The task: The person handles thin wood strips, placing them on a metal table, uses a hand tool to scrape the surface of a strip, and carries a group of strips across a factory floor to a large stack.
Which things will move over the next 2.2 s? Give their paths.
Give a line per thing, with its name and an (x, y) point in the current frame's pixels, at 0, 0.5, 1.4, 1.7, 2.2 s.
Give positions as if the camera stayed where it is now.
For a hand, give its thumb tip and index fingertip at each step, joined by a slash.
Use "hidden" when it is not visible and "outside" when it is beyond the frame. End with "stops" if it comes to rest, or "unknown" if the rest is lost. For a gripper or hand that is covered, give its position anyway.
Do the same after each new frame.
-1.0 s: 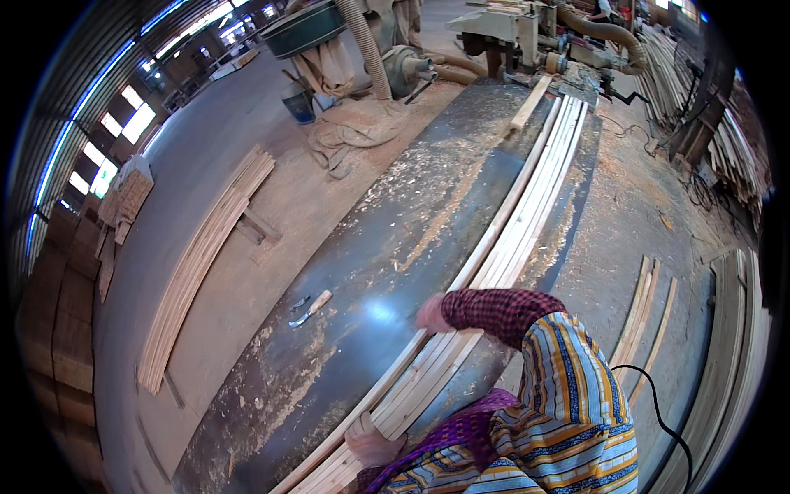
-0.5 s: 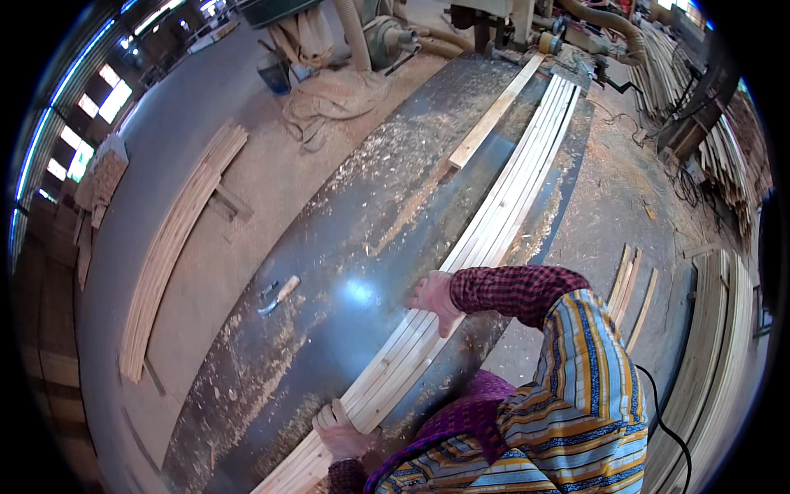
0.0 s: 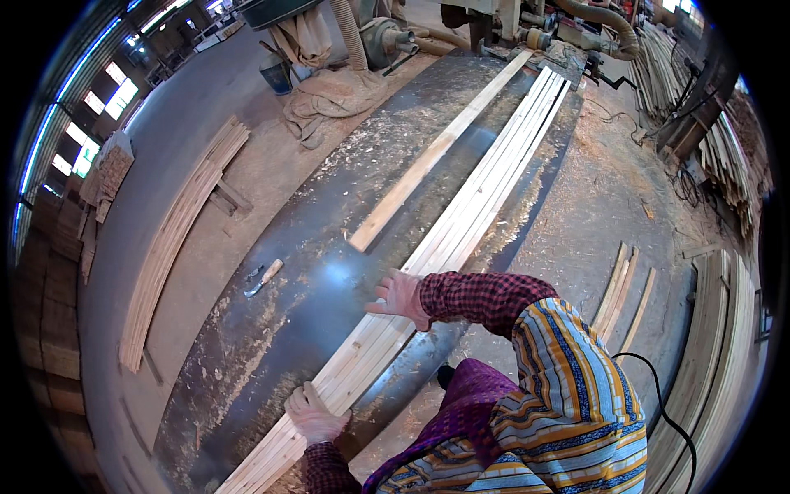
bundle of pale wood strips: (426, 272) (446, 287) (350, 447) (369, 408) (486, 238)
curved-blade hand tool with wooden handle: (264, 278) (264, 278) (269, 282) (334, 250) (588, 185)
left hand: (348, 412)/(306, 385) (358, 420)/(321, 403) (380, 429)/(353, 414) (373, 415)/(345, 402) (388, 384)/(337, 357)
right hand: (426, 325)/(370, 307) (420, 342)/(406, 341) (288, 281)/(280, 278) (333, 254)/(320, 247) (588, 197)/(582, 192)

